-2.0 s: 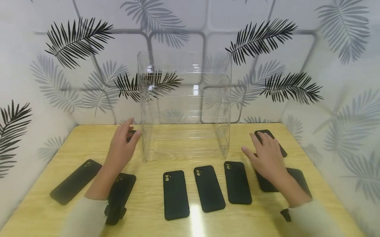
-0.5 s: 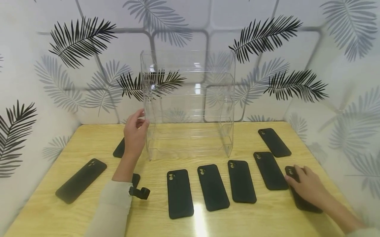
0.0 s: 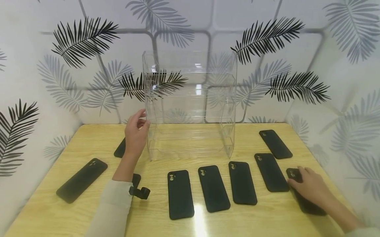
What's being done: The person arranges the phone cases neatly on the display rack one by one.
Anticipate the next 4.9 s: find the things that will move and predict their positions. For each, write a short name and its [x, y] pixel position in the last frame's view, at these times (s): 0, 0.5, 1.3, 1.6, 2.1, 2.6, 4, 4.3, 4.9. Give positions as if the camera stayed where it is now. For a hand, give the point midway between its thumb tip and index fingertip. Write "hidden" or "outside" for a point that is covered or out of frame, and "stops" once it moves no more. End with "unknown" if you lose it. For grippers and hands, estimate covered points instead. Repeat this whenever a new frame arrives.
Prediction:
black phone case: [305, 192] [304, 177] [261, 124] [242, 107] [224, 88] [215, 70] [209, 70] stops
right hand: [287, 167] [289, 156] [253, 106] [237, 91] [222, 73] [214, 56] [207, 57] stops

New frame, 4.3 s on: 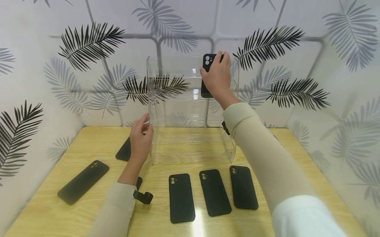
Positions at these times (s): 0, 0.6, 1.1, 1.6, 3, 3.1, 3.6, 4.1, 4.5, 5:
black phone case: [272, 178] [272, 178] [272, 178] [272, 178] [272, 178] [272, 178] [273, 178] [271, 176] [266, 169] [254, 150]
right hand: [210, 63] [210, 64] [216, 67] [231, 90] [258, 156] [258, 156] [258, 159] [257, 157] [254, 149] [243, 132]

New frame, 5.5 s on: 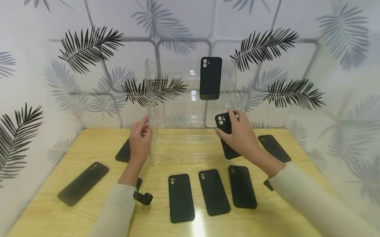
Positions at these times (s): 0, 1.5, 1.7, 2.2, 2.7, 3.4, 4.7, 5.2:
black phone case: [229, 135] [190, 82] [188, 76] [187, 70] [186, 76] stops
right hand: [221, 119] [188, 70] [186, 64] [185, 59] [184, 65] [186, 67] [237, 100] [257, 114]

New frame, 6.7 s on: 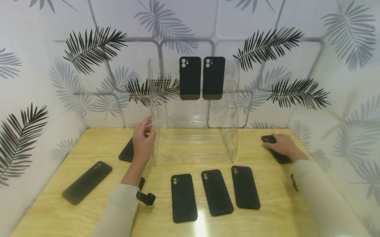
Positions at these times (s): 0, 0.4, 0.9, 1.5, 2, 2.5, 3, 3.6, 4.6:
black phone case: [277, 149] [277, 149] [273, 144] [267, 136] [267, 136] [266, 135] [262, 132] [252, 113] [203, 96]
right hand: [263, 137] [263, 136] [259, 130] [258, 123] [258, 123] [259, 123] [255, 119] [248, 99] [200, 81]

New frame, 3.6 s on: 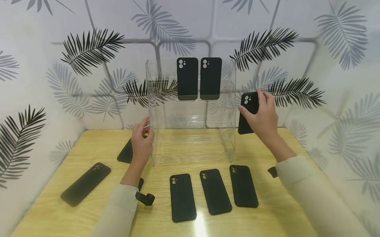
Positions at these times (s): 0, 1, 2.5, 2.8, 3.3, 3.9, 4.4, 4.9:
black phone case: [249, 113] [200, 96] [166, 68] [164, 75] [165, 79] stops
right hand: [245, 99] [197, 81] [166, 56] [164, 62] [164, 67] [162, 65] [163, 93] [185, 110]

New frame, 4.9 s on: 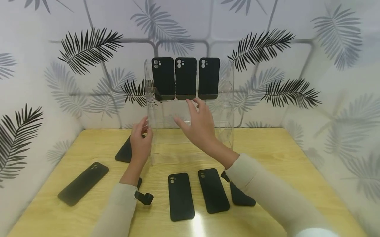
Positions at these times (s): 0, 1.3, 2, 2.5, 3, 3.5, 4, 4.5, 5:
black phone case: [241, 194] [241, 194] [243, 185] [241, 182] [231, 161] [222, 135] [214, 111] [212, 96] [208, 96]
right hand: [183, 110] [230, 162] [231, 167] [230, 163] [223, 144] [217, 121] [212, 99] [210, 85] [206, 85]

